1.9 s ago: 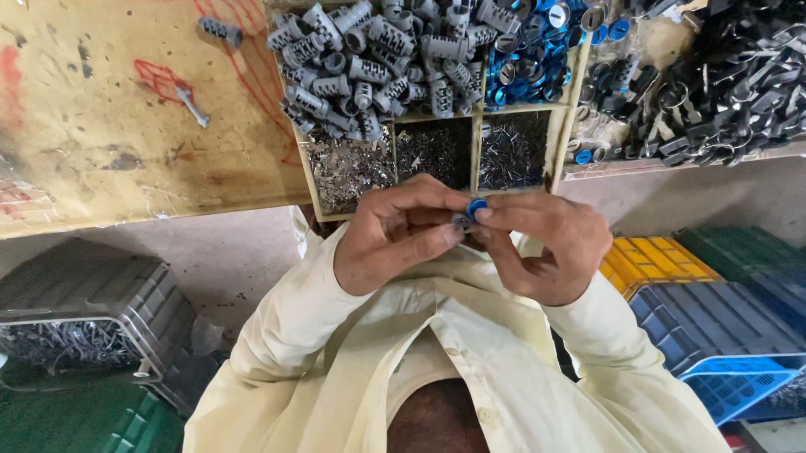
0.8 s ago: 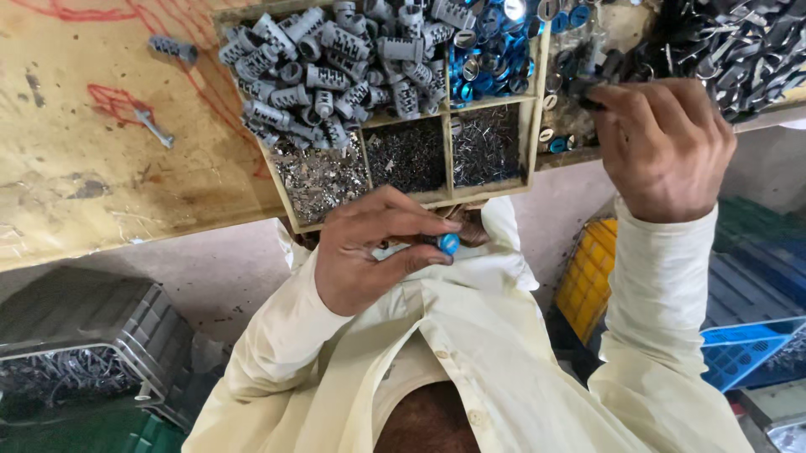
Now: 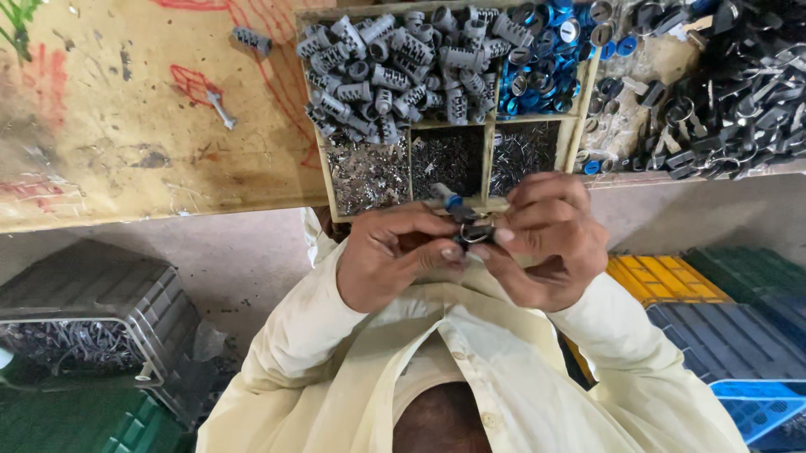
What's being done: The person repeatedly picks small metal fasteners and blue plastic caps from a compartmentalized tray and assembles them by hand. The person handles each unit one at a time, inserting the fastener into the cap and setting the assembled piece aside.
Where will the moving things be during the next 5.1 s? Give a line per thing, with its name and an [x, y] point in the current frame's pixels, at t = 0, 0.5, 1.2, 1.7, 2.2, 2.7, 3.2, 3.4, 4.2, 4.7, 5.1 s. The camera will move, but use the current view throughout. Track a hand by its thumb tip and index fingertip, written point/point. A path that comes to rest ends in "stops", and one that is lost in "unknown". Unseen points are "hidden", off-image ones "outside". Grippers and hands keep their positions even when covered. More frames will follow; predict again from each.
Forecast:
gray slotted lock cylinder: [428, 258] [394, 266] hidden hidden hidden hidden hidden hidden hidden hidden hidden
blue round cap: [460, 255] [421, 261] hidden hidden hidden hidden hidden hidden hidden hidden hidden
black-headed keys with a lock cylinder attached: [470, 225] [425, 244] hidden hidden hidden hidden hidden hidden hidden hidden hidden
left hand: [446, 250]/[456, 239] [412, 284]/[404, 256] [364, 214]/[357, 200] [373, 201]/[362, 194] [370, 213]/[369, 201] [360, 207]/[362, 195] [385, 222]/[390, 210] [408, 231]/[413, 216] [430, 233]/[435, 216] [431, 236]/[435, 216] [434, 237]/[429, 213]
right hand: [484, 244]/[519, 238] [466, 264]/[463, 243] [447, 192]/[446, 180] [449, 202]/[446, 190] [446, 205]/[443, 192] [448, 208]/[454, 195] [452, 210]/[455, 198] [461, 224]/[464, 210] [465, 232]/[462, 220] [459, 231]/[470, 215] [514, 175]/[518, 169]

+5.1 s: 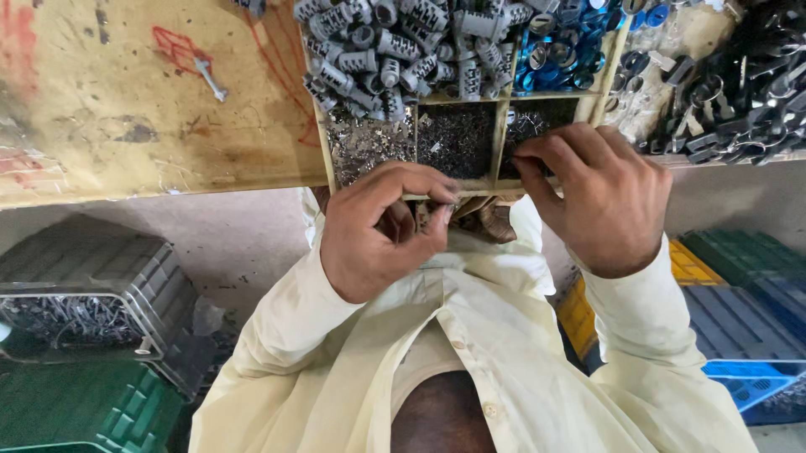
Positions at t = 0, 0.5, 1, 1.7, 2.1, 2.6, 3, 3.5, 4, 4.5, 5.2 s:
gray slotted lock cylinder: hidden hidden hidden hidden hidden [481, 203] [481, 217] [455, 204] [452, 204] [489, 226] [487, 206]
left hand: [445, 222]/[441, 196] [476, 204]/[496, 199] [468, 196]/[491, 196] [459, 224]/[455, 213] [426, 235]/[431, 218] [464, 242]/[465, 224] [457, 229]/[452, 213] [446, 222]/[431, 201] [443, 219]/[425, 202] [467, 253]/[472, 219] [473, 229]/[491, 186]
right hand: [532, 157]/[538, 150] [502, 212]/[520, 211] [502, 194]/[524, 194] [468, 216]/[497, 205] [447, 247]/[450, 211] [497, 218]/[495, 193] [485, 220]/[491, 197] [476, 205]/[468, 195] [475, 203]/[467, 192] [470, 239]/[483, 228] [517, 198]/[531, 168]

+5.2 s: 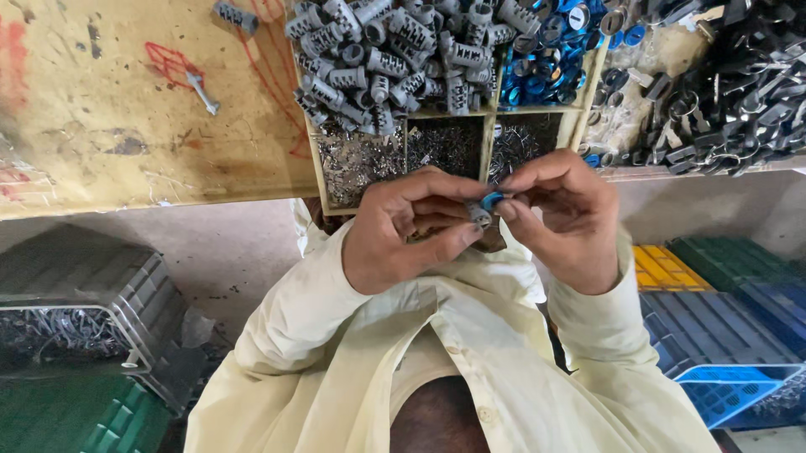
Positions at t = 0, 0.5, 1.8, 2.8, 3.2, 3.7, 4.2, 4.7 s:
gray slotted lock cylinder: [479, 215] [466, 229] [424, 248] hidden hidden hidden hidden hidden
blue round cap: [492, 200] [471, 231] hidden hidden hidden hidden hidden hidden
left hand: [465, 237]/[482, 195] [457, 245]/[466, 205] [440, 258]/[450, 233] [373, 202]/[358, 190] [414, 224]/[422, 211] [442, 226]/[450, 207] [443, 234]/[442, 213] [451, 234]/[452, 215]
right hand: [508, 206]/[520, 178] [495, 239]/[487, 220] [478, 264]/[454, 245] [448, 193]/[438, 182] [468, 218]/[475, 207] [475, 229]/[473, 221] [462, 224]/[488, 205] [529, 175]/[536, 163]

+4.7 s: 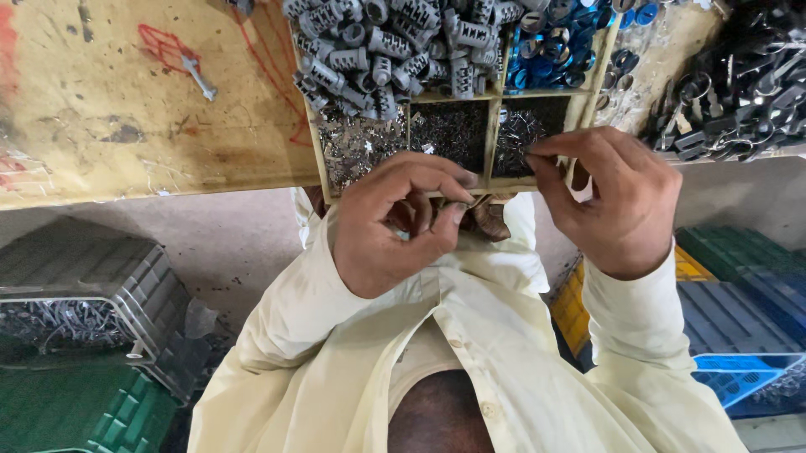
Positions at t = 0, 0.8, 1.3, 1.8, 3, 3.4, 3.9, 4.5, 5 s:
gray slotted lock cylinder: hidden hidden hidden hidden [451, 209] [454, 201] [488, 225] [479, 200] [472, 204]
blue round cap: hidden hidden hidden hidden hidden hidden hidden [535, 126] [491, 195]
left hand: [452, 221]/[452, 202] [503, 206]/[511, 191] [505, 185]/[525, 184] [448, 219]/[446, 201] [441, 225]/[424, 205] [439, 218]/[424, 201] [466, 245]/[467, 221] [466, 223]/[485, 183] [458, 221]/[475, 189]
right hand: [533, 160]/[540, 147] [573, 164]/[586, 160] [528, 187]/[549, 186] [483, 214]/[482, 207] [472, 203]/[470, 197] [472, 200]/[469, 189] [476, 225]/[495, 220] [539, 127]/[550, 130] [504, 204]/[519, 194]

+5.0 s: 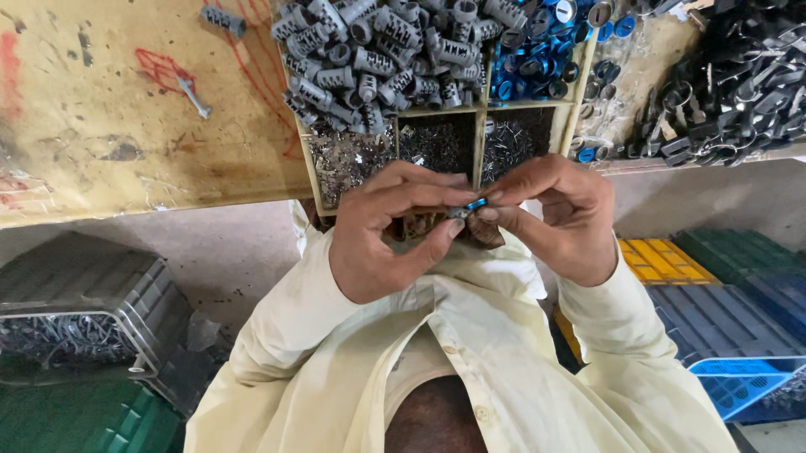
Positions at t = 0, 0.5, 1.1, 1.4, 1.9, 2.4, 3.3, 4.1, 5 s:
gray slotted lock cylinder: [458, 213] [467, 297] [475, 228] [466, 222] [585, 184] hidden hidden hidden hidden
blue round cap: [476, 204] [474, 299] [483, 228] [473, 222] [606, 179] [627, 117] stops
black-headed keys on a ring: hidden hidden [592, 163] [495, 197] [617, 157] [634, 97] stops
left hand: [446, 230]/[461, 198] [460, 318]/[476, 283] [463, 242]/[482, 217] [455, 233]/[468, 217] [445, 259]/[441, 219] [356, 205]/[344, 193] [427, 211]/[438, 192] [427, 229]/[424, 205] [446, 225]/[450, 208]
right hand: [491, 211]/[505, 202] [482, 305]/[481, 274] [622, 185]/[640, 166] [523, 210]/[545, 200] [631, 163]/[671, 145] [431, 179]/[432, 163] [464, 210]/[468, 197] [449, 212]/[465, 198] [511, 162]/[522, 159]

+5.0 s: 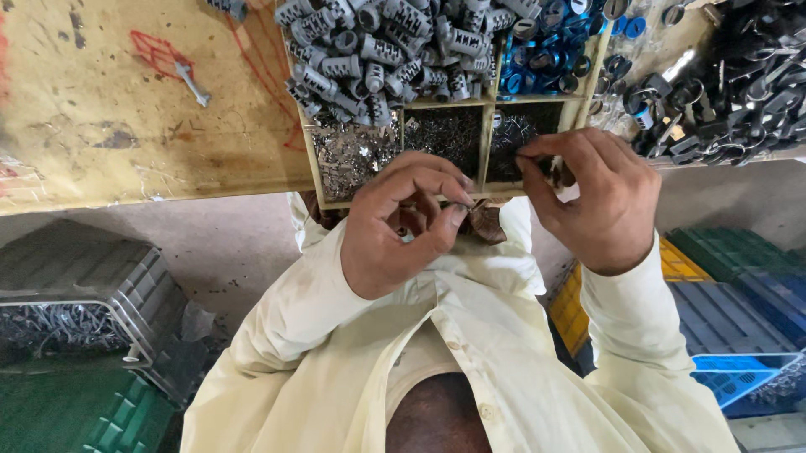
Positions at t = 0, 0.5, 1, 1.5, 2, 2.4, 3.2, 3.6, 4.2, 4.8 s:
gray slotted lock cylinder: hidden hidden hidden hidden hidden [450, 128] [457, 211] [443, 202] [450, 233] [469, 194]
left hand: [453, 218]/[458, 201] [479, 218]/[488, 203] [479, 205]/[496, 193] [470, 188]/[492, 190] [421, 223]/[423, 209] [411, 220]/[410, 200] [430, 220]/[418, 209] [434, 222]/[413, 200] [437, 247]/[460, 210] [461, 225]/[477, 170]
right hand: [521, 154]/[533, 151] [537, 158]/[548, 156] [548, 192]/[562, 188] [490, 191]/[519, 187] [430, 214]/[441, 212] [469, 134]/[472, 125] [467, 210]/[482, 187] [462, 203]/[456, 189] [449, 248]/[461, 244] [524, 166]/[525, 145]

